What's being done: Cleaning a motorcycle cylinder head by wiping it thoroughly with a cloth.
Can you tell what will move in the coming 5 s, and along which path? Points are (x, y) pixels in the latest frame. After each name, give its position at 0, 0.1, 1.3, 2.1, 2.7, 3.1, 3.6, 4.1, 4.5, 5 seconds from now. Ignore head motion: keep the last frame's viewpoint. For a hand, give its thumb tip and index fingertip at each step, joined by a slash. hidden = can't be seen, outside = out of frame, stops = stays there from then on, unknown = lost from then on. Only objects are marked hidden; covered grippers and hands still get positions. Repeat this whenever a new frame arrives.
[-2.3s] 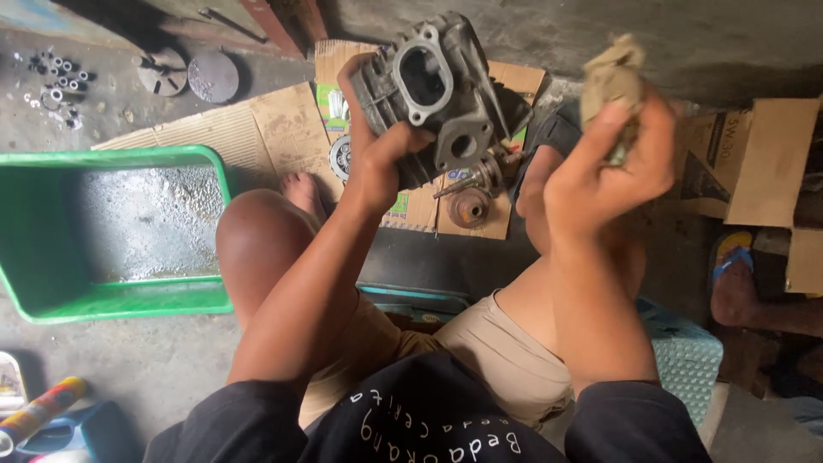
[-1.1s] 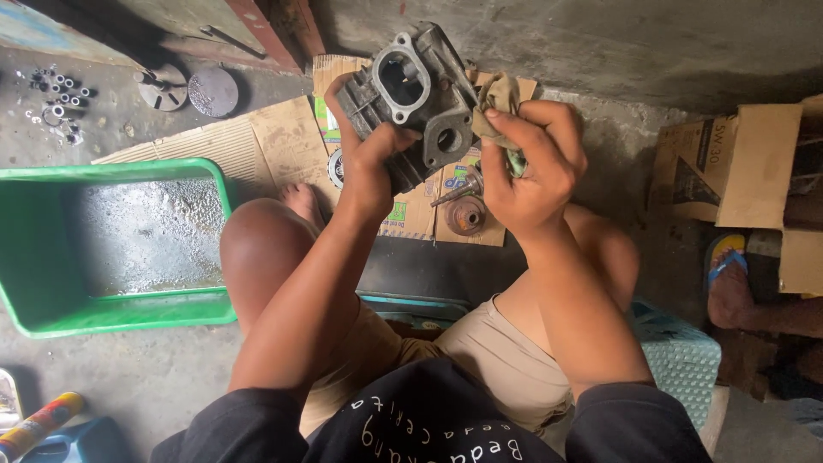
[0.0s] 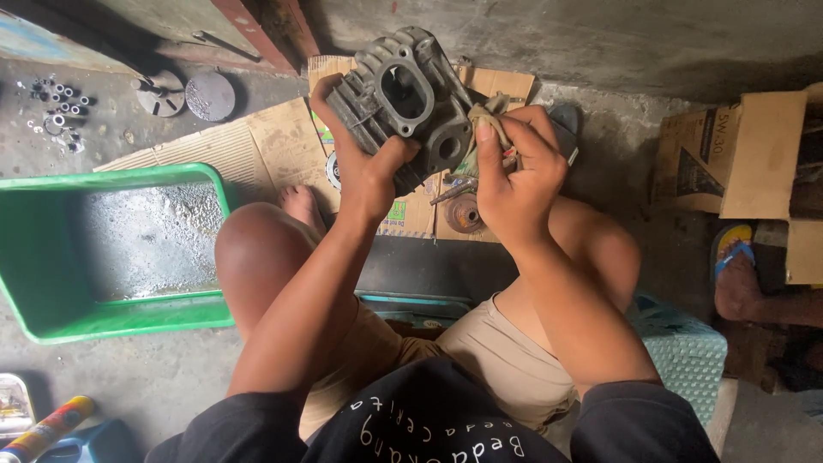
grey metal cylinder head: (404, 108) (402, 110) (415, 119) (392, 98) (409, 115) (418, 119) (396, 107) (386, 101) (405, 115) (400, 110)
dirty beige cloth: (489, 126) (488, 126) (483, 108) (501, 103) (482, 105) (492, 132) (479, 101) (473, 126) (462, 128) (495, 111)
left hand: (404, 146)/(348, 82) (410, 148)/(352, 84) (428, 157)/(368, 88) (378, 126)/(348, 101) (410, 156)/(358, 79) (425, 167)/(366, 78) (392, 140)/(345, 84) (378, 134)/(335, 86) (415, 151)/(359, 86) (405, 145)/(349, 84)
right hand: (486, 124)/(479, 130) (487, 124)/(479, 121) (487, 104)/(489, 135) (510, 112)/(503, 106) (482, 118)/(478, 89) (490, 117)/(493, 132) (485, 127)/(483, 125) (481, 141)/(483, 128) (476, 128)/(475, 111) (523, 114)/(537, 98)

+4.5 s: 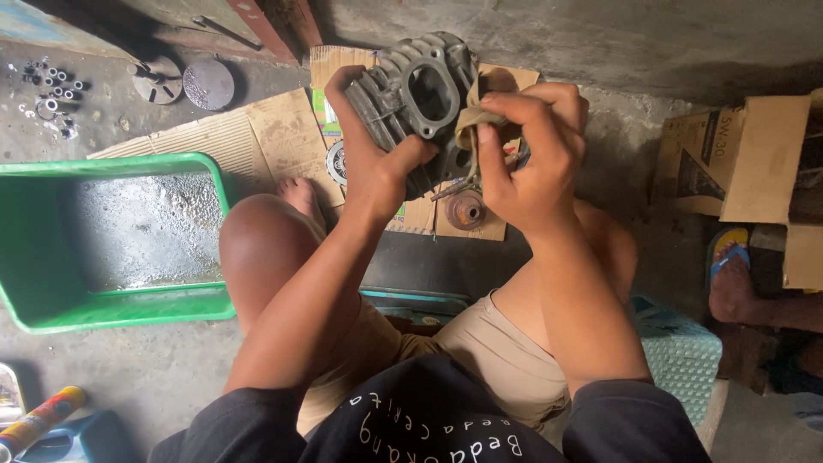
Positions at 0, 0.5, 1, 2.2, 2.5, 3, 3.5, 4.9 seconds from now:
grey metal cylinder head: (414, 108) (410, 103) (397, 100) (423, 112) (412, 107) (438, 129) (423, 125) (421, 121)
dirty beige cloth: (473, 123) (508, 106) (465, 87) (482, 115) (472, 110) (494, 151) (479, 114) (474, 138)
left hand: (424, 145)/(368, 77) (414, 139)/(358, 75) (409, 137)/(346, 72) (439, 142)/(378, 86) (427, 135)/(366, 84) (444, 156)/(389, 95) (424, 145)/(384, 101) (434, 151)/(381, 104)
right hand: (487, 124)/(488, 106) (537, 111)/(552, 94) (450, 141)/(451, 108) (478, 130)/(471, 104) (471, 143)/(462, 112) (521, 167)/(482, 147) (505, 138)/(464, 127) (469, 141)/(463, 115)

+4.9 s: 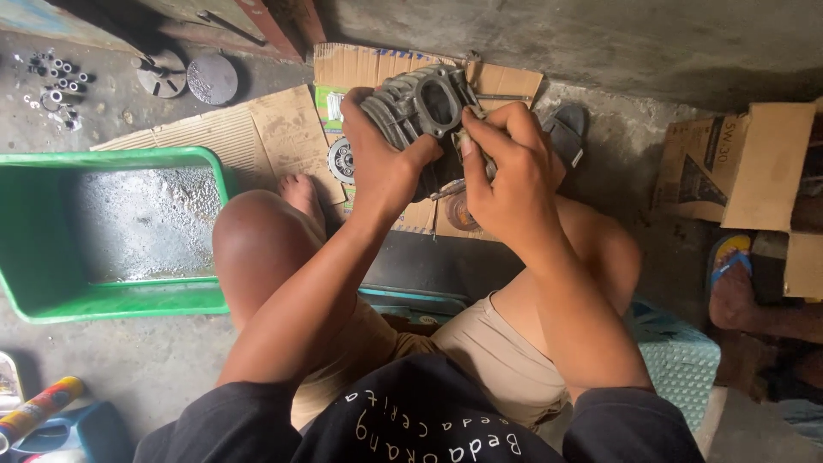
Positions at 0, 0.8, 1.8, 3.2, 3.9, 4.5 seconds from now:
grey metal cylinder head: (420, 118) (436, 133) (426, 122) (440, 133) (410, 111) (408, 111)
dirty beige cloth: (473, 136) (491, 144) (435, 129) (486, 112) (465, 116) (467, 109)
left hand: (433, 148)/(381, 101) (442, 154)/(398, 102) (448, 163)/(397, 97) (439, 155)/(395, 96) (410, 128)/(371, 91) (409, 123)/(371, 96)
right hand: (468, 139)/(462, 113) (496, 128)/(478, 147) (449, 150)/(430, 147) (511, 105)/(506, 115) (474, 134)/(472, 122) (479, 107)/(481, 111)

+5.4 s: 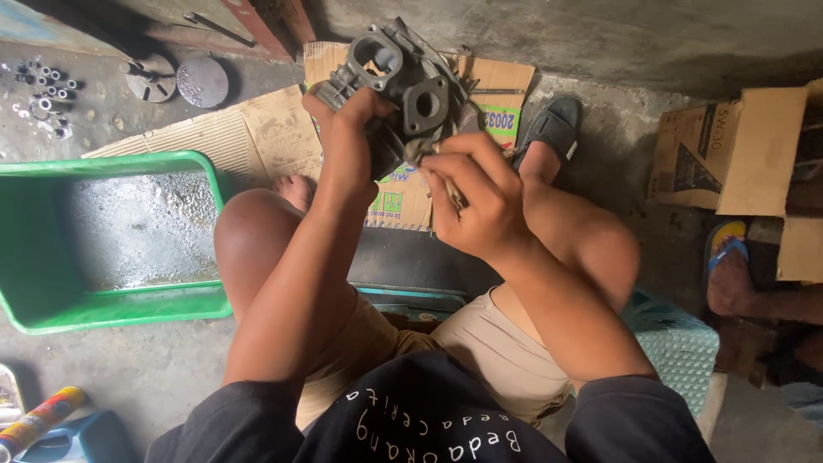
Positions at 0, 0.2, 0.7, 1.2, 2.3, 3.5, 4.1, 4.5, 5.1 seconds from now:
dirty beige cloth: (435, 152) (409, 133) (404, 131) (399, 142) (429, 174) (497, 95) (415, 127) (440, 122) (460, 85)
left hand: (381, 108)/(343, 91) (390, 106)/(345, 99) (383, 106)/(337, 108) (372, 104)/(336, 103) (399, 109)/(347, 100) (349, 95)/(367, 82) (359, 90)/(379, 91) (370, 98)/(342, 82) (366, 105)/(378, 101)
right hand: (432, 167)/(427, 163) (422, 159)/(412, 135) (408, 162)/(392, 133) (407, 160)/(393, 149) (417, 149)/(404, 134) (509, 106)/(505, 87) (419, 147)/(406, 145) (451, 130)/(441, 127) (459, 125)/(452, 101)

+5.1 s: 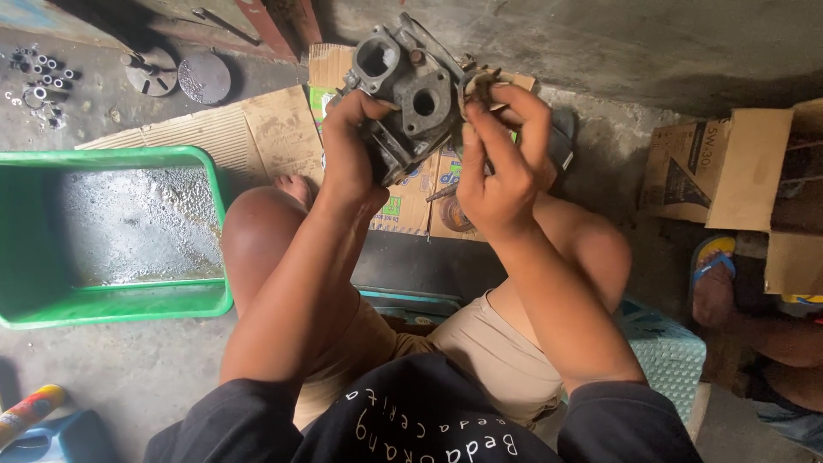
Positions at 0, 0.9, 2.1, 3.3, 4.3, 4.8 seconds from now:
dirty beige cloth: (478, 93) (461, 112) (471, 105) (496, 98) (455, 117) (445, 131)
left hand: (383, 107)/(394, 105) (383, 104)/(342, 86) (385, 104)/(395, 104) (377, 104)/(404, 85) (371, 94)/(395, 79) (363, 95)/(387, 79)
right hand: (477, 131)/(469, 108) (463, 133)/(456, 113) (471, 127)/(470, 108) (505, 121)/(513, 98) (442, 138)/(457, 118) (434, 134)/(435, 145)

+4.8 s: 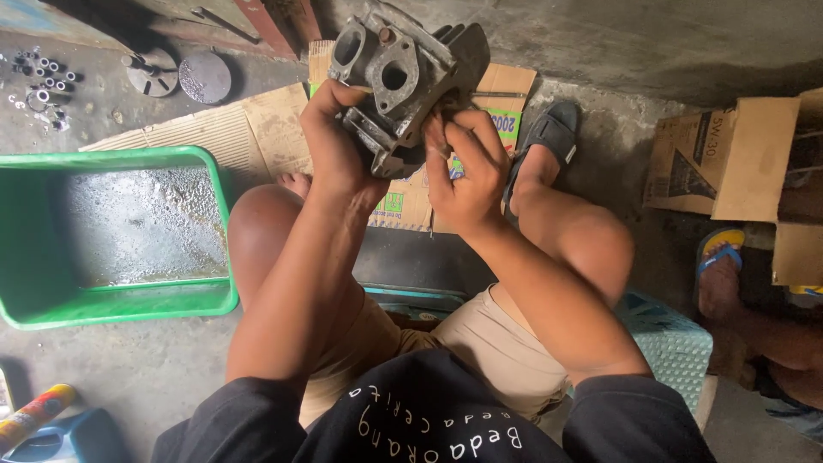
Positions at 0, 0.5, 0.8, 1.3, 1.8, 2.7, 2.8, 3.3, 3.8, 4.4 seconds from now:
grey metal cylinder head: (406, 85) (402, 79) (409, 82) (407, 82) (398, 75) (385, 69) (382, 70) (418, 89) (423, 93) (414, 69)
dirty beige cloth: (445, 126) (488, 105) (456, 112) (435, 160) (453, 132) (458, 112) (442, 125) (505, 92) (508, 97) (568, 80)
left hand: (362, 91)/(386, 74) (352, 91)/(376, 70) (363, 90)/(389, 73) (363, 90)/(382, 69) (352, 85)/(369, 60) (336, 85)/(357, 61) (334, 85)/(354, 66) (383, 106)/(403, 85) (391, 108)/(411, 92) (341, 106)/(370, 83)
right hand: (434, 129)/(435, 140) (492, 120)/(480, 111) (455, 128)/(457, 132) (429, 139)/(433, 142) (450, 140)/(450, 133) (461, 104)/(456, 104) (442, 117)/(434, 110) (529, 70)/(517, 60) (513, 98)/(510, 64) (582, 78)/(587, 61)

